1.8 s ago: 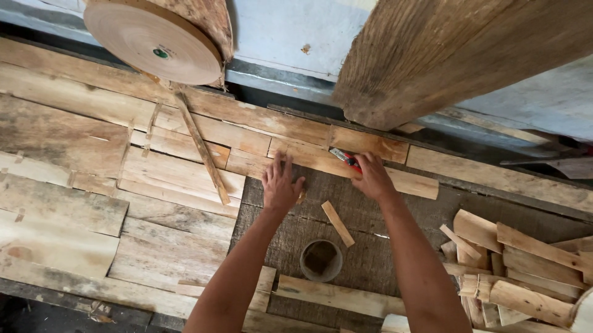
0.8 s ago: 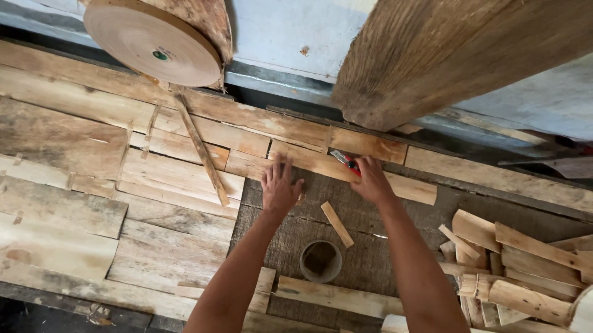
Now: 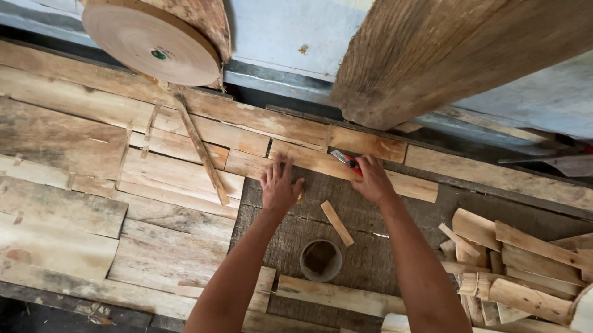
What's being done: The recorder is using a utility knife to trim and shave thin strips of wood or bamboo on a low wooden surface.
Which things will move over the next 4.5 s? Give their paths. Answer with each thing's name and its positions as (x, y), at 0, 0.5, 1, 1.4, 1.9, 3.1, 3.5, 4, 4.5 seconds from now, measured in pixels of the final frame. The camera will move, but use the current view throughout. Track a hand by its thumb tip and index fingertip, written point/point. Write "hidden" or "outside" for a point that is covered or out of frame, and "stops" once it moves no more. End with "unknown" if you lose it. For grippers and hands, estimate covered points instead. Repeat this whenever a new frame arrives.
red utility knife: (349, 161) (349, 161) (348, 161) (349, 163) (349, 163) (352, 165) (344, 167) (335, 169) (333, 166)
left hand: (303, 179)/(290, 156) (297, 178)/(282, 157) (297, 178)/(283, 156) (298, 178)/(286, 155) (299, 174)/(286, 153) (318, 178)/(310, 153) stops
right hand: (352, 183)/(357, 157) (352, 182)/(355, 159) (352, 183)/(355, 158) (350, 182)/(353, 158) (351, 180)/(354, 158) (349, 176)/(357, 161) (340, 175)/(350, 169) (330, 178)/(338, 169) (330, 175)/(338, 162)

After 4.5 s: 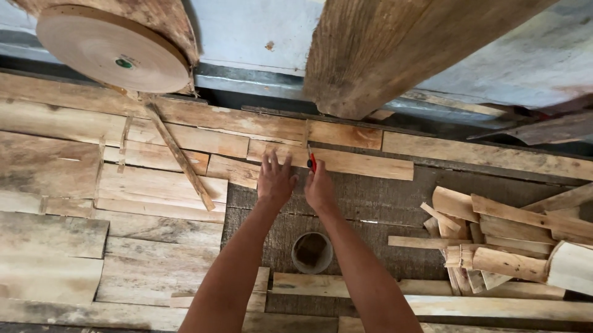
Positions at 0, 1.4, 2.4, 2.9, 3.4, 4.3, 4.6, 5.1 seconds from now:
right hand: (309, 172)/(316, 159) (306, 177)/(315, 161) (303, 179)/(317, 157) stops

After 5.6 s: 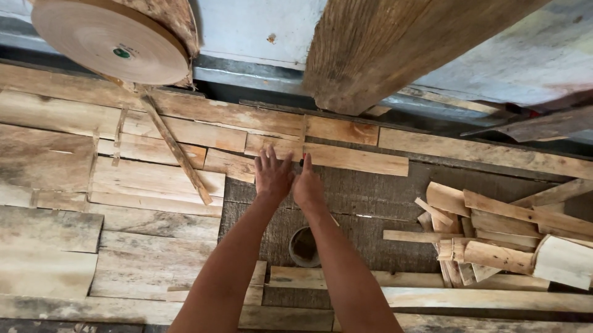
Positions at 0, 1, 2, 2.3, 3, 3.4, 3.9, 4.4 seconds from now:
red utility knife: (303, 162) (304, 178) (307, 162) (307, 163) (306, 161) (303, 162) (304, 167) (305, 174)
right hand: (296, 175)/(312, 153) (296, 194)/(311, 170) (303, 175)/(314, 153) (303, 173)/(316, 153) (301, 173)/(314, 152) (298, 177)/(313, 154) (297, 181)/(313, 158) (298, 190)/(313, 164)

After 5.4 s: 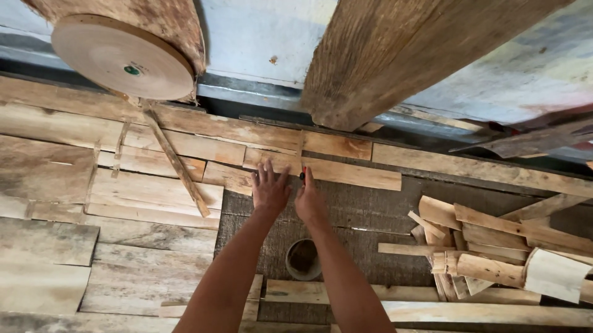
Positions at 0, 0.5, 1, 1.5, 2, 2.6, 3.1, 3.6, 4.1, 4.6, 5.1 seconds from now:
red utility knife: (303, 174) (301, 179) (299, 189) (305, 182) (303, 175) (298, 190) (303, 181) (299, 175) (299, 172) (297, 184) (296, 188)
right hand: (300, 187)/(312, 165) (295, 192)/(308, 169) (294, 205)/(307, 179) (301, 195)/(313, 173) (299, 187)/(309, 165) (294, 210)/(304, 182) (299, 195)/(310, 172) (295, 188)/(307, 167) (293, 187)/(306, 166) (291, 200)/(304, 176) (291, 204)/(304, 177)

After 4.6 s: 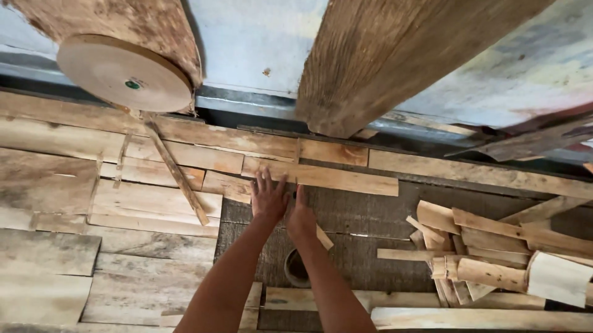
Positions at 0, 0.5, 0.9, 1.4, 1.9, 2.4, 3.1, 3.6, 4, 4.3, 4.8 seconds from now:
red utility knife: (296, 193) (296, 197) (297, 204) (356, 191) (366, 192) (376, 214) (309, 176) (309, 168) (301, 166) (278, 155) (262, 151)
long wood veneer strip: (321, 177) (320, 178) (322, 179) (321, 177) (354, 177) (363, 198) (357, 201) stops
left hand: (288, 195)/(283, 173) (288, 195)/(284, 173) (289, 195)/(285, 174) (286, 195)/(283, 173) (287, 193)/(283, 172) (288, 193)/(284, 172) (284, 189)/(276, 172) (282, 187)/(274, 170) (264, 176)/(255, 160) (245, 172)/(236, 154) (244, 171)/(237, 153)
right hand: (291, 208)/(303, 185) (291, 213)/(304, 186) (293, 217)/(303, 194) (342, 191)/(349, 188) (348, 185)/(356, 185) (361, 203)/(377, 202) (297, 186)/(305, 180) (294, 177)/(303, 172) (292, 174)/(300, 177) (268, 169)/(273, 165) (262, 155)/(268, 150)

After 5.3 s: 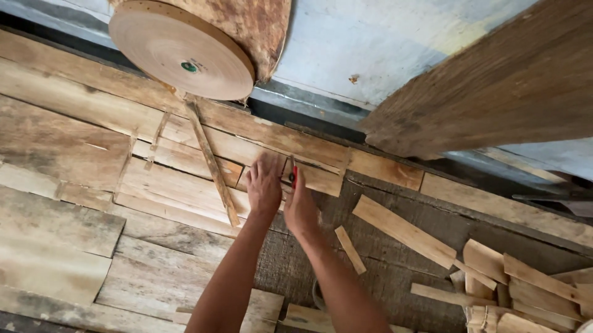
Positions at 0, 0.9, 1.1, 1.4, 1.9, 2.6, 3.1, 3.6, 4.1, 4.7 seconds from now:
red utility knife: (294, 175) (288, 178) (287, 178) (287, 175) (299, 178) (303, 153) (322, 161) (352, 174) stops
left hand: (275, 176)/(274, 152) (276, 181)/(276, 153) (275, 178)/(276, 153) (275, 178)/(276, 153) (269, 179)/(275, 154) (269, 179)/(273, 152) (268, 179)/(272, 153) (269, 179)/(275, 153) (288, 178)/(283, 169) (287, 176)/(281, 166)
right hand: (289, 190)/(300, 168) (283, 190)/(292, 168) (281, 189)/(292, 169) (281, 188)/(297, 166) (292, 193)/(302, 174) (289, 165)/(301, 163) (310, 153)/(315, 152) (333, 180)/(345, 176) (338, 188)/(347, 184) (336, 186)/(346, 184)

